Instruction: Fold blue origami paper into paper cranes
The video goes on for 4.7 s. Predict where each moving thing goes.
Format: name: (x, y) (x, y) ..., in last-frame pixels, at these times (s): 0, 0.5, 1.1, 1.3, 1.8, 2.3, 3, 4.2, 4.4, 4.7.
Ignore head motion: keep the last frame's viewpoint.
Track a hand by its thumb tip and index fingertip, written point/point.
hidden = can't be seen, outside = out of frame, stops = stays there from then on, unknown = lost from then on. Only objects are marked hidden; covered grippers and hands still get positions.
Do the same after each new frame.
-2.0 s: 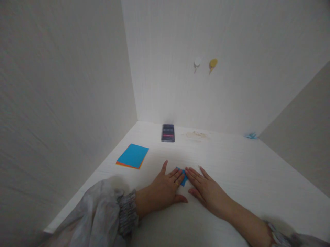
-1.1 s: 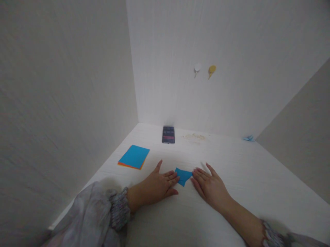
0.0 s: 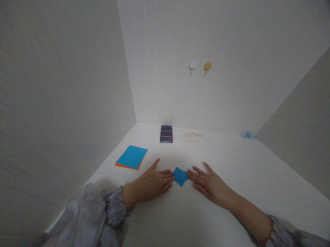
folded blue origami paper: (180, 176) (180, 177) (180, 178) (180, 179) (181, 179) (182, 178) (180, 172) (180, 184) (180, 185) (178, 187)
left hand: (172, 185)/(178, 180) (169, 180)/(173, 177) (170, 183)/(177, 179) (170, 182)/(176, 180) (176, 184)/(180, 178) (176, 184)/(181, 178) (174, 172)/(178, 171) (169, 198)/(177, 198) (169, 199)/(176, 201) (170, 200)/(176, 203)
right hand: (195, 186)/(186, 176) (194, 188)/(185, 178) (194, 188)/(185, 179) (194, 187)/(185, 179) (191, 183)/(185, 180) (185, 177)/(181, 169) (187, 170)/(187, 171) (187, 191)/(183, 192) (187, 189)/(185, 192) (185, 186)/(184, 189)

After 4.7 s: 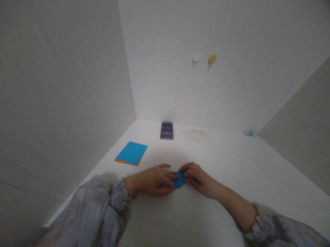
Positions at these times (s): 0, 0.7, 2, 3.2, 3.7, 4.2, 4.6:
left hand: (171, 191)/(176, 194) (172, 192)/(174, 195) (169, 192)/(174, 194) (172, 193)/(171, 197) (172, 192)/(172, 196) (174, 192)/(181, 189) (172, 192)/(179, 193)

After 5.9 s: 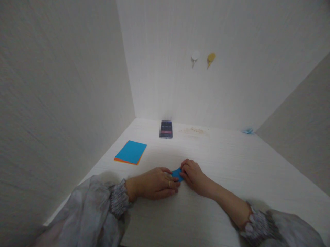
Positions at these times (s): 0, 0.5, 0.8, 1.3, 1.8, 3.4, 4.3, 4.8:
left hand: (175, 193)/(179, 195) (175, 193)/(180, 195) (175, 193)/(181, 195) (175, 194)/(181, 193) (175, 195)/(181, 193) (171, 188)/(179, 184) (169, 190)/(178, 180) (170, 188)/(175, 189)
right hand: (182, 173)/(181, 174) (182, 173)/(182, 174) (182, 172)/(181, 173) (184, 172)/(182, 172) (178, 177)/(183, 173) (187, 174)/(183, 171) (185, 176)/(179, 175) (180, 180)/(183, 177)

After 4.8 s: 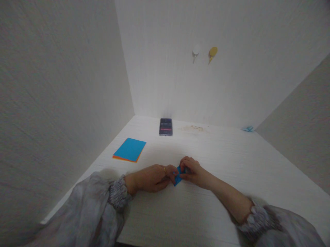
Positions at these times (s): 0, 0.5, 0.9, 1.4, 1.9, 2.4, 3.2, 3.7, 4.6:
left hand: (170, 183)/(175, 184) (168, 183)/(183, 181) (167, 185)/(185, 185) unknown

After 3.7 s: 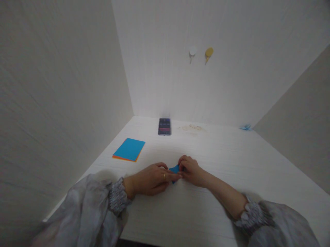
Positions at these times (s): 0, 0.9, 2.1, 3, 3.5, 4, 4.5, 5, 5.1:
folded blue origami paper: (175, 172) (176, 171) (176, 166) (180, 173) (180, 173) (179, 175) stops
left hand: (168, 184)/(182, 180) (170, 185)/(186, 181) (171, 174)/(174, 171) (174, 179)/(178, 170) (173, 180)/(178, 170) (173, 180)/(178, 170) (173, 181)/(177, 171) (172, 179)/(178, 171) (172, 177)/(177, 172)
right hand: (179, 173)/(180, 172) (182, 172)/(182, 169) (178, 188)/(174, 182) (181, 168)/(184, 164) (181, 168)/(179, 163) (180, 169)/(179, 167) (181, 173)/(176, 169) (181, 175)/(176, 171) (181, 175)/(176, 172)

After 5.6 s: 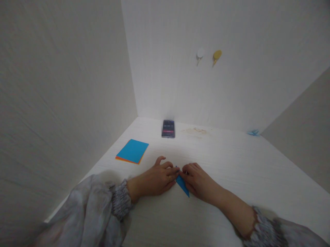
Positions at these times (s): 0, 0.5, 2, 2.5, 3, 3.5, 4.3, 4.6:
left hand: (175, 182)/(181, 177) (176, 179)/(180, 176) (173, 174)/(178, 172) (175, 171)/(177, 169) (175, 172)/(177, 169) (175, 172)/(176, 170) (178, 175)/(180, 174) (178, 178)/(182, 175)
right hand: (186, 181)/(179, 177) (185, 180)/(178, 176) (182, 181)/(178, 179) (185, 182)/(178, 178) (184, 183)/(176, 179) (187, 182)/(177, 177) (192, 185)/(184, 183) (196, 187)/(185, 180)

